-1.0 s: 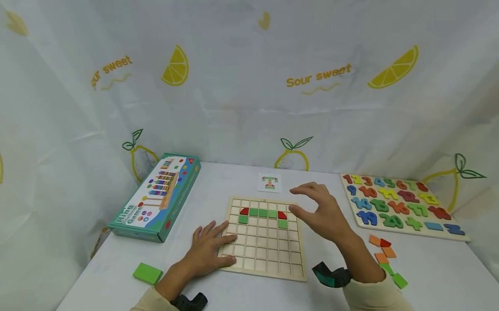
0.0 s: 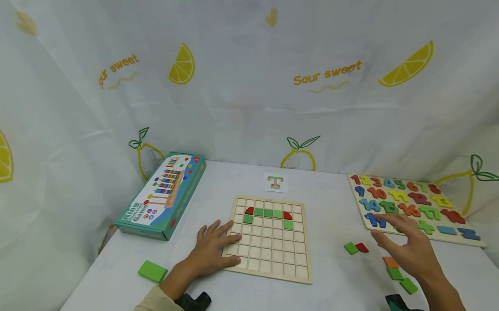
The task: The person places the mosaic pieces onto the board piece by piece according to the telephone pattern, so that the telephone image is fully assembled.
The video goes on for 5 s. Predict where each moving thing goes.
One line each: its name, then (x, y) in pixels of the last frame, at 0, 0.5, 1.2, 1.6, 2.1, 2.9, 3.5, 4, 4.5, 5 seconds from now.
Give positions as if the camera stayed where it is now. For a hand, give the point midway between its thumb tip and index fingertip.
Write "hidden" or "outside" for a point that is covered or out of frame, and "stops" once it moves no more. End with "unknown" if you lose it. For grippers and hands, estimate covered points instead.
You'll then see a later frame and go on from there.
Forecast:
orange square tile: (384, 244) (384, 244) (384, 244) (384, 244) (378, 246) (376, 241) (362, 228) (335, 214) (301, 206) (276, 209)
right hand: (380, 223) (397, 236) (392, 246) (394, 248) (398, 244) (384, 243) (369, 228) (343, 215) (308, 207) (282, 210)

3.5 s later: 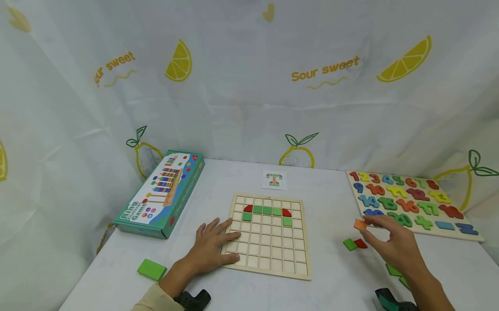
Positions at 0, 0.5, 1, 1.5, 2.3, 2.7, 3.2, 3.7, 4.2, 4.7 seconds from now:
orange square tile: (360, 225) (333, 211) (299, 203) (275, 207) (268, 218) stops
right hand: (368, 225) (342, 212) (307, 204) (281, 207) (273, 217) (272, 219) (285, 213) (317, 216) (374, 227) (407, 237)

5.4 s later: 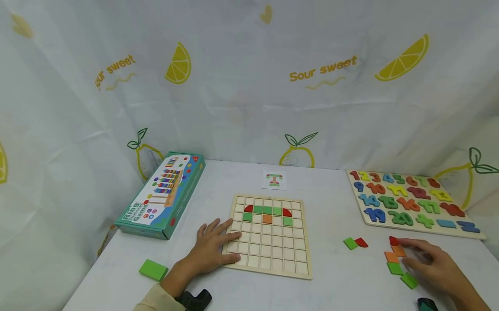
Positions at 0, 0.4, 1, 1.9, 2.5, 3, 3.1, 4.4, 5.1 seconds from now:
orange square tile: (398, 251) (398, 250) (406, 245) (383, 223) (338, 214) (301, 215) (298, 215) (267, 225) (267, 227)
right hand: (404, 249) (404, 250) (414, 243) (390, 221) (345, 215) (306, 215) (303, 215) (270, 225) (270, 228)

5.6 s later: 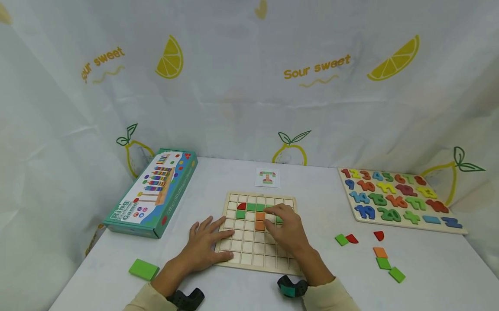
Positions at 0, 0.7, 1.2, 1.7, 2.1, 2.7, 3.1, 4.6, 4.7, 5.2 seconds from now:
orange square tile: (380, 252) (380, 252) (380, 252) (380, 252) (380, 252) (383, 248) (382, 248) (354, 221) (349, 220) (313, 212)
right hand: (269, 218) (304, 218) (351, 226) (385, 238) (386, 247) (390, 247) (391, 250) (363, 223) (357, 220) (321, 214)

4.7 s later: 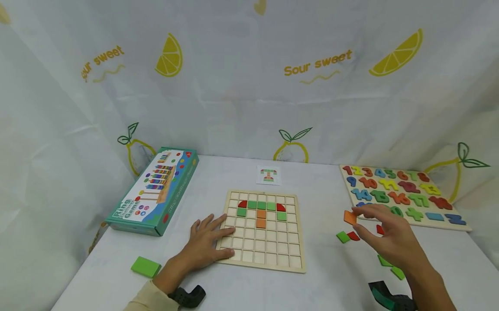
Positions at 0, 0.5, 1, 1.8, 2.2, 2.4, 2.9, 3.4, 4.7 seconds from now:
orange square tile: (350, 218) (313, 210) (281, 216) (261, 231) stops
right hand: (359, 218) (321, 212) (288, 218) (268, 232) (266, 234) (266, 234) (269, 230) (305, 213) (356, 231)

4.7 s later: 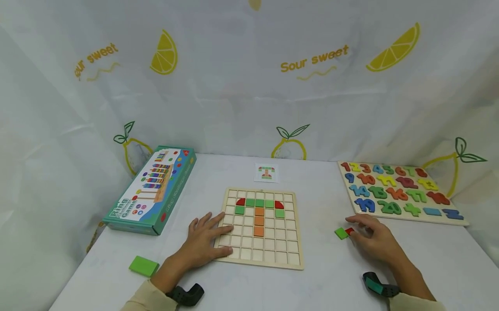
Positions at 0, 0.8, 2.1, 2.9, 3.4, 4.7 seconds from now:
red quarter-circle tile: (350, 231) (352, 230) (355, 228) (379, 206) (333, 205) (272, 226)
right hand: (354, 227) (359, 228) (355, 225) (380, 201) (334, 203) (272, 226)

